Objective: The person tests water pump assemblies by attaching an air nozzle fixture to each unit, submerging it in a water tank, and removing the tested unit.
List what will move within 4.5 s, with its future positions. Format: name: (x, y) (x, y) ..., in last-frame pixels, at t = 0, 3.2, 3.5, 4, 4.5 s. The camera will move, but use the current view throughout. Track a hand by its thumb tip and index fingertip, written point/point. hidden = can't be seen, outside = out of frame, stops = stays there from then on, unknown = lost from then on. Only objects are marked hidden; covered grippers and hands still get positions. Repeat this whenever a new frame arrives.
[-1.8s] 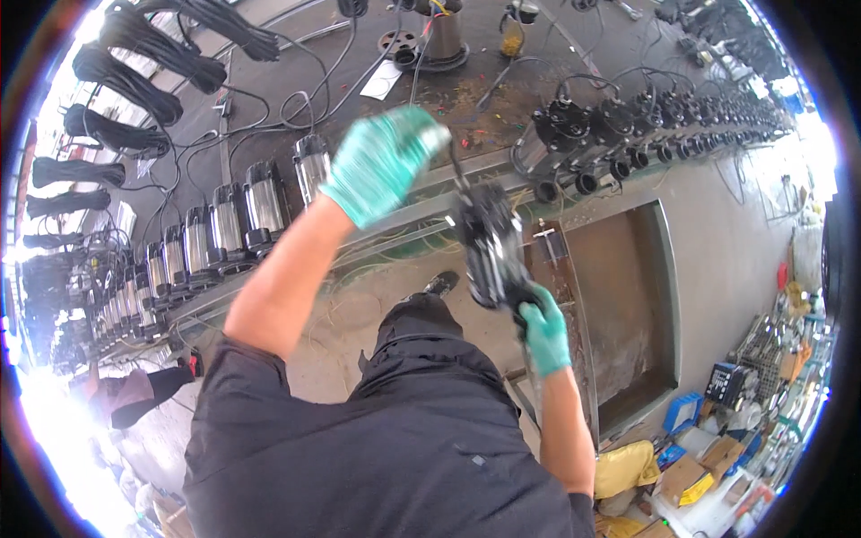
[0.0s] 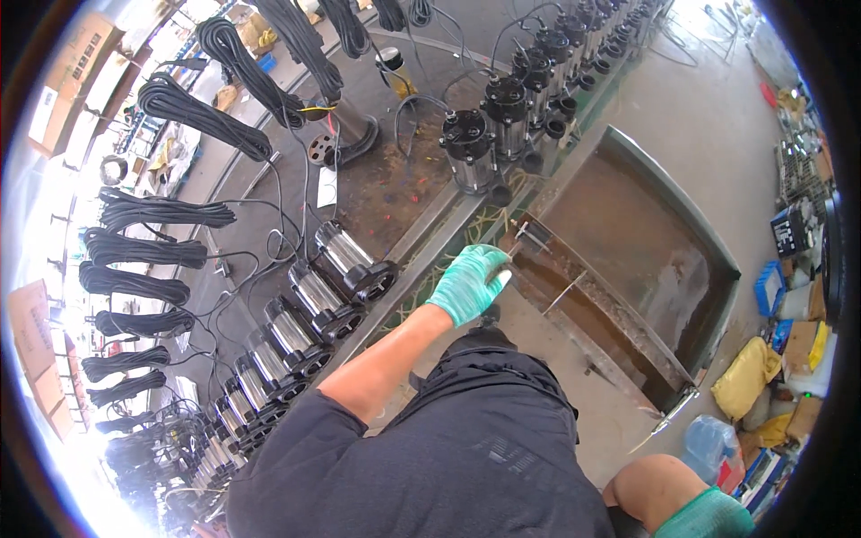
steel and black water pump: hidden (544, 271) (586, 321) (591, 314) (576, 306)
left hand: (503, 275)/(505, 259) (447, 237)/(451, 213) (545, 303)/(555, 274) (552, 298)/(550, 270) (550, 295)/(538, 265)

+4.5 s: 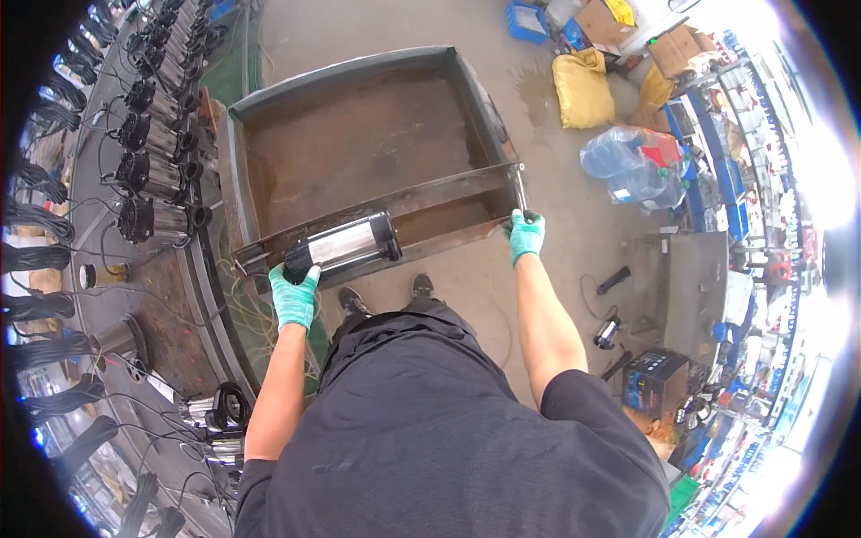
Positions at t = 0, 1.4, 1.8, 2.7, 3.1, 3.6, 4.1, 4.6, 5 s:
threaded metal tube fitting: (529, 215) (417, 229) stops
right hand: (514, 210)/(521, 212) (419, 214)/(424, 218) (422, 222)/(418, 232) (408, 207)/(423, 236) (416, 223)/(414, 227) (421, 222)/(418, 213) (413, 223)/(416, 224) (413, 222)/(413, 225) (423, 236)/(418, 213)

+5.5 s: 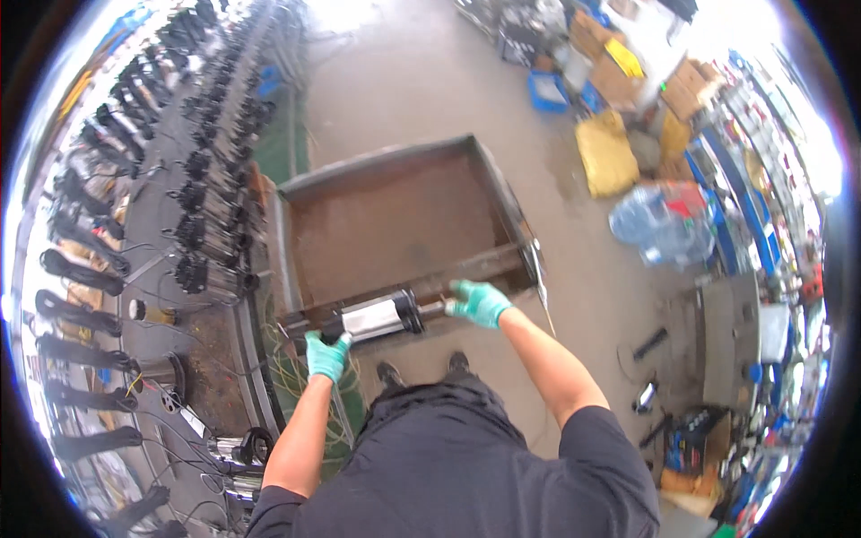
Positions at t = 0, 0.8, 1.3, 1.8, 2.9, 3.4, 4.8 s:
steel and black water pump: (371, 319) (373, 321) (375, 322) (377, 323) (397, 315) (400, 313) (410, 312)
metal air nozzle with hose: (540, 274) (510, 310) (473, 325) (473, 325) (525, 272) (533, 270) (533, 270)
threaded metal tube fitting: (296, 327) (296, 327) (296, 327) (296, 327) (296, 327) (299, 329) (312, 338)
left hand: (347, 336)/(325, 331) (349, 338)/(326, 334) (349, 340)/(325, 334) (349, 341)/(325, 338) (279, 329)/(280, 330) (295, 326)/(295, 329) (306, 324)/(311, 340)
right hand: (455, 299)/(462, 287) (490, 267)/(489, 268) (464, 294)/(458, 297) (462, 295)/(456, 297) (494, 252)/(504, 242) (405, 281)/(409, 271) (415, 277)/(417, 273)

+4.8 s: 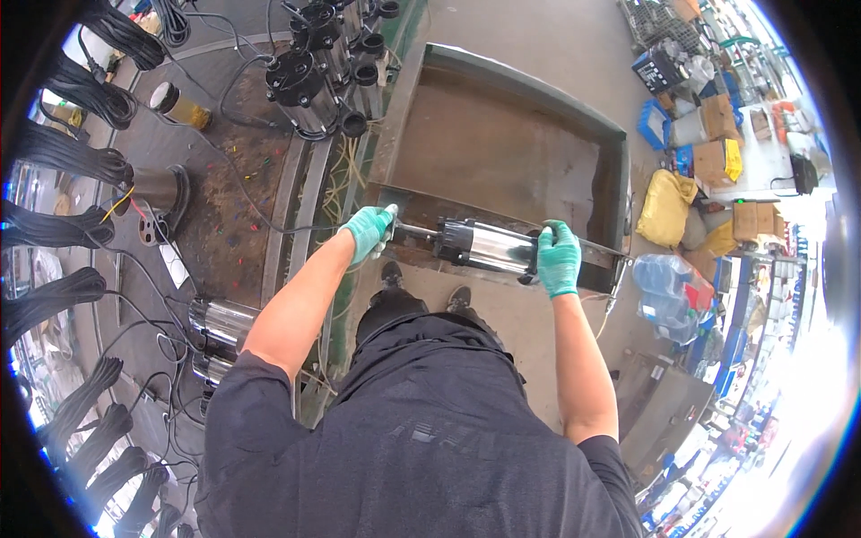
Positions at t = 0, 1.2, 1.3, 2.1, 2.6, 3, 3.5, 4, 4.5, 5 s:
metal air nozzle with hose: (618, 285) (618, 285) (618, 285) (618, 285) (618, 285) (618, 285) (618, 285) (618, 285) (618, 285) (594, 276)
threaded metal tube fitting: (413, 231) (415, 229) (415, 229) (412, 228) (409, 229) (413, 228) (408, 232) (410, 231) (393, 226) (411, 229)
left hand: (395, 206)/(392, 228) (401, 231)/(405, 220) (400, 229)/(405, 216) (396, 232)/(390, 221) (392, 227)/(381, 221) (399, 216)/(399, 220) (395, 242)/(380, 229) (392, 230)/(392, 232) (373, 231)/(366, 199) (450, 270)/(449, 246)
right hand: (547, 230)/(547, 226) (544, 232)/(544, 227) (543, 232)/(544, 228) (542, 231)/(541, 227) (541, 232)/(541, 228) (539, 232)/(539, 227) (538, 232)/(539, 228) (538, 230)/(539, 226) (581, 240)/(585, 236) (576, 287)/(574, 283)

